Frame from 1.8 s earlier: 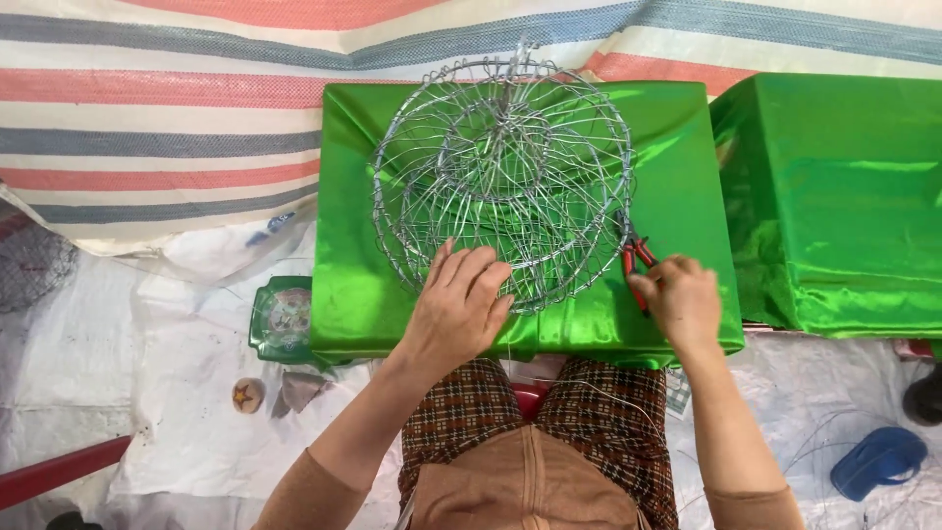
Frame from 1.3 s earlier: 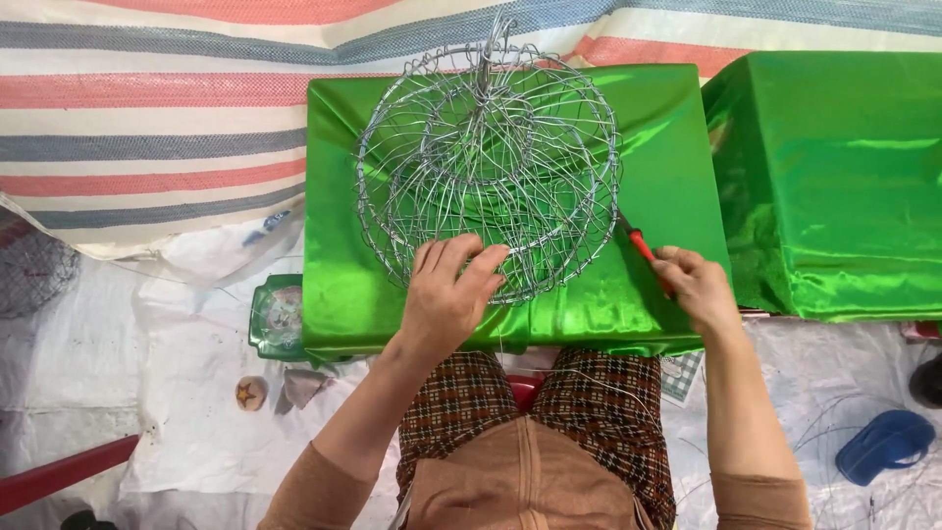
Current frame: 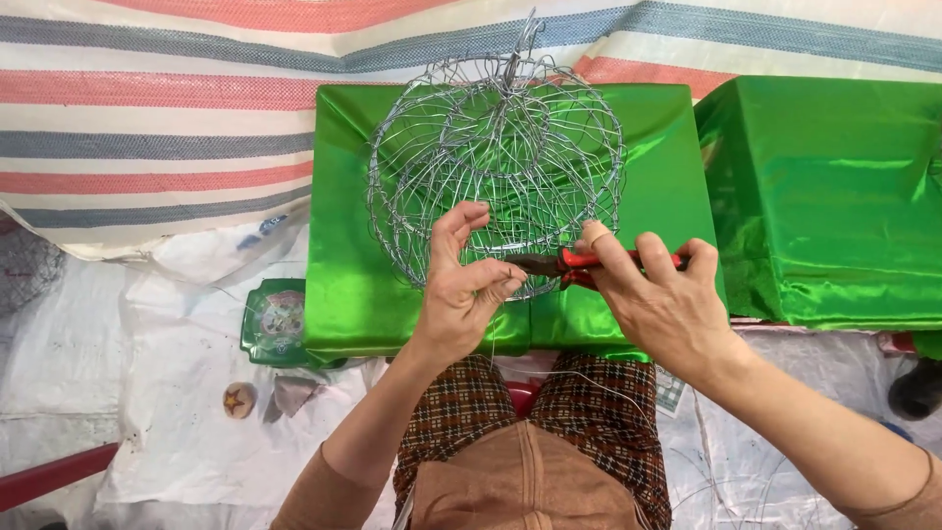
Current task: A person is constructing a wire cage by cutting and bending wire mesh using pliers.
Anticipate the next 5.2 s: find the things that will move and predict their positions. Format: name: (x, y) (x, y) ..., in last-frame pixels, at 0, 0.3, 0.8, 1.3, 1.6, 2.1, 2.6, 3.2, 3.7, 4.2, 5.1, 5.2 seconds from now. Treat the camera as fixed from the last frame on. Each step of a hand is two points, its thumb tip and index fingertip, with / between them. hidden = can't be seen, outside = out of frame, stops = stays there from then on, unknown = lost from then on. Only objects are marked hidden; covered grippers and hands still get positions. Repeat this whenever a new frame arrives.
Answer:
red and black pliers: (577, 265) (575, 264) (575, 259) (553, 279) (553, 280) (558, 273) (553, 267) (550, 269) (546, 265) (536, 258) (529, 267) (531, 265)
left hand: (519, 275)/(518, 281) (521, 268)/(521, 277) (510, 269)/(518, 256) (499, 269)/(492, 250) (478, 256)/(494, 237) (504, 239)/(500, 223) (505, 239)/(508, 230) (506, 245)/(511, 249) (502, 244)/(509, 250) (496, 243)/(503, 250) (500, 227)/(480, 156) (493, 228)/(478, 158)
right hand: (608, 264)/(595, 257) (607, 257)/(595, 254) (597, 251)/(609, 246) (589, 329)/(576, 301) (602, 319)/(578, 289) (600, 311)/(577, 281) (610, 276)/(587, 242) (614, 283)/(573, 247) (607, 269)/(571, 232) (537, 272)/(562, 227) (571, 275)/(571, 257) (584, 275)/(571, 259)

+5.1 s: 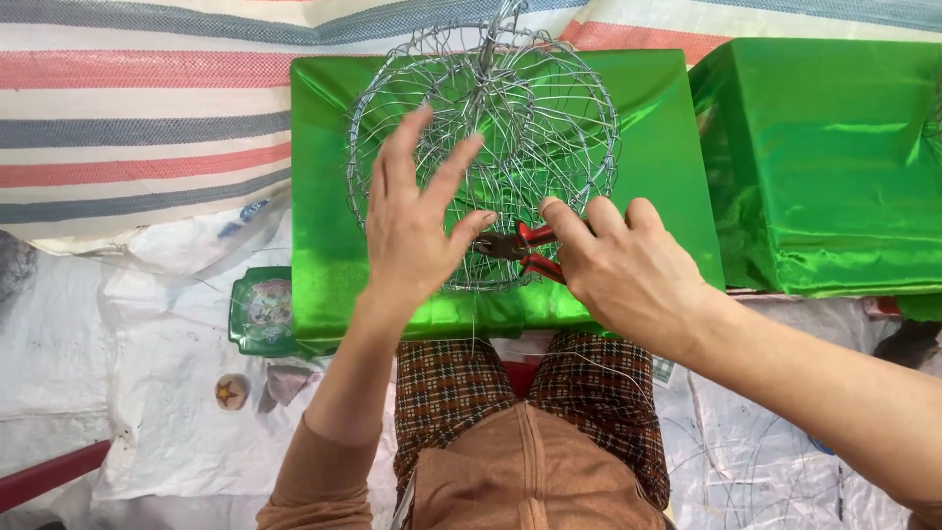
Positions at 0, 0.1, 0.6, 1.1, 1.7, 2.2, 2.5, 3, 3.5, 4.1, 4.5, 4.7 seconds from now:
silver wire cage: (483, 152) (487, 153) (488, 153) (494, 147) (503, 147) (492, 157) (495, 160) (493, 164) (492, 154) (494, 147) stops
red and black pliers: (531, 250) (533, 248) (544, 247) (644, 239) (629, 240) stops
left hand: (498, 208)/(476, 133) (492, 211)/(473, 135) (499, 186)/(494, 145) (501, 164)/(492, 114) (504, 225)/(478, 171) (527, 254)/(487, 181) (518, 249)/(490, 185) (516, 251)/(492, 187) (529, 244)/(497, 179) (529, 236)/(499, 177) (531, 228)/(502, 188) (524, 226)/(501, 189)
right hand: (574, 256)/(574, 237) (588, 256)/(574, 240) (580, 274)/(591, 270) (630, 282)/(638, 269) (564, 289)/(567, 255) (517, 289)/(509, 242) (506, 288)/(497, 245) (550, 258)/(546, 239) (509, 291)/(521, 283) (498, 274)/(523, 270) (543, 253)/(555, 250) (520, 203)/(524, 195)

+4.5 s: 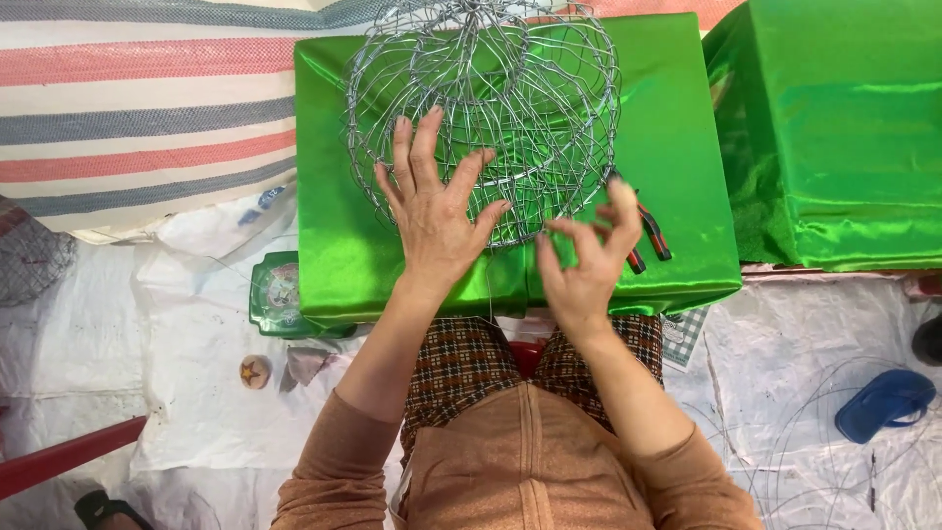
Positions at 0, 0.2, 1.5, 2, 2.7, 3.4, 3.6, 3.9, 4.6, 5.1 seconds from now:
silver wire cage: (481, 118) (484, 115) (469, 93) (471, 82) (468, 83) (469, 86) (473, 91) (474, 88) (467, 84) (464, 87)
left hand: (519, 199)/(490, 160) (513, 198)/(489, 160) (487, 183)/(483, 179) (482, 187)/(476, 186) (482, 183)/(479, 184) (489, 151)/(462, 124) (489, 161)/(458, 114) (492, 154)/(466, 121) (481, 151)/(472, 129) (476, 155)/(466, 137)
right hand: (535, 226)/(547, 223) (503, 172)/(507, 164) (476, 116)/(499, 73) (461, 121)/(488, 32) (482, 116)/(486, 28) (487, 105)/(491, 21) (484, 105)/(485, 20) (484, 106)/(493, 3) (503, 96)/(464, 95) (472, 99)/(464, 94)

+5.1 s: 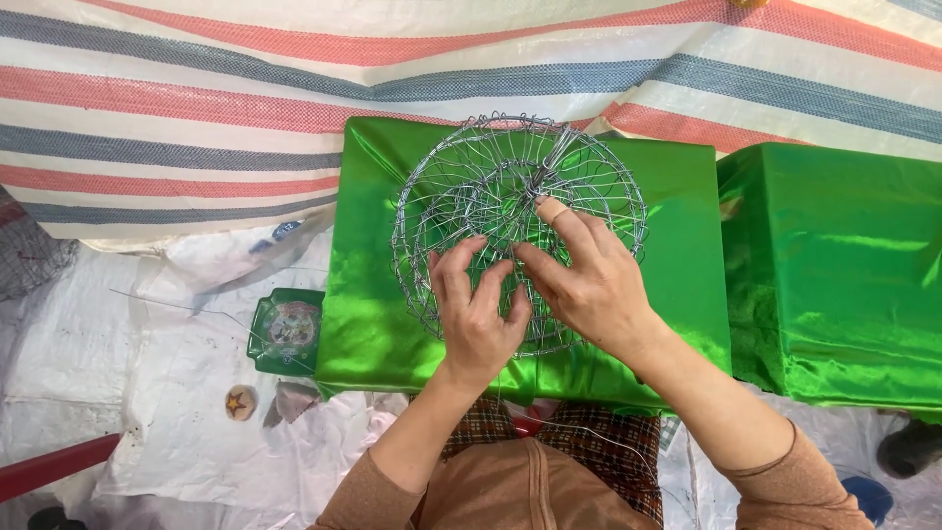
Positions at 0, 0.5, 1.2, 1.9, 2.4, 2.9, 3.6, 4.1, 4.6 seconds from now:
silver wire cage: (518, 233) (518, 233) (517, 235) (518, 235) (518, 230) (522, 225) (532, 228) (545, 231) (530, 226)
left hand: (517, 283)/(511, 269) (516, 281)/(517, 255) (516, 294)/(510, 278) (519, 286)/(496, 236) (520, 275)/(506, 236) (516, 267)/(503, 226) (514, 265)/(499, 217) (520, 265)/(504, 201) (517, 265)/(507, 223)
right hand: (528, 253)/(521, 246) (517, 263)/(530, 246) (517, 270)/(514, 250) (520, 265)/(524, 245) (527, 259)/(528, 238) (628, 325)/(618, 321) (604, 333)/(598, 326) (583, 302)/(580, 288) (530, 249)/(533, 234)

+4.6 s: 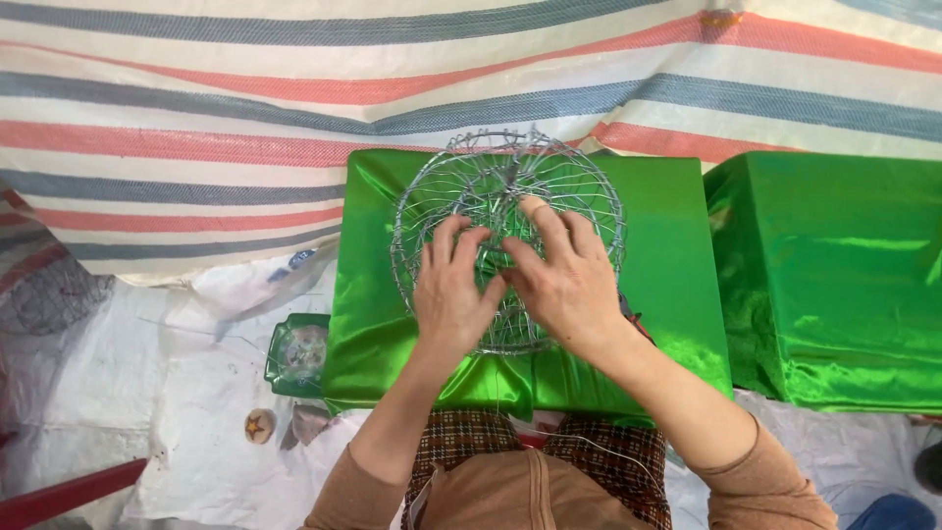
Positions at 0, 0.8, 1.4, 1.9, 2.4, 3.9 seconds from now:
silver wire cage: (508, 238) (495, 239) (490, 242) (478, 249) (489, 295) (509, 296)
left hand: (499, 275)/(488, 237) (503, 281)/(484, 234) (407, 241)/(407, 227) (428, 265)/(416, 238) (517, 444)/(504, 391) (413, 352)/(418, 346)
right hand: (508, 260)/(508, 245) (530, 275)/(519, 254) (499, 280)/(509, 252) (517, 251)/(522, 243) (545, 296)/(545, 283) (570, 230)/(571, 226)

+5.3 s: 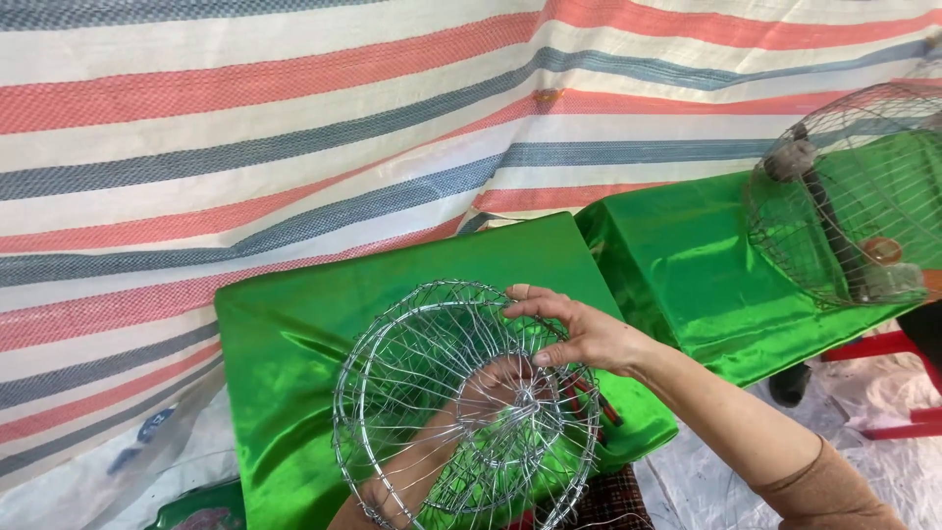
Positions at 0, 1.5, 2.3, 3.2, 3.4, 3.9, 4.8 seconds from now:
silver wire cage: (465, 409) (468, 400) (473, 394) (460, 393) stops
left hand: (537, 382)/(546, 370) (520, 395)/(525, 361) (537, 371)/(537, 370) (511, 357)/(520, 363) (517, 352)/(522, 364) (480, 342)/(504, 337) (489, 364)/(500, 326)
right hand: (530, 368)/(504, 314) (537, 358)/(546, 343) (534, 355)/(540, 325) (528, 351)/(521, 299) (529, 349)/(522, 297) (528, 343)/(533, 334) (535, 368)/(531, 352)

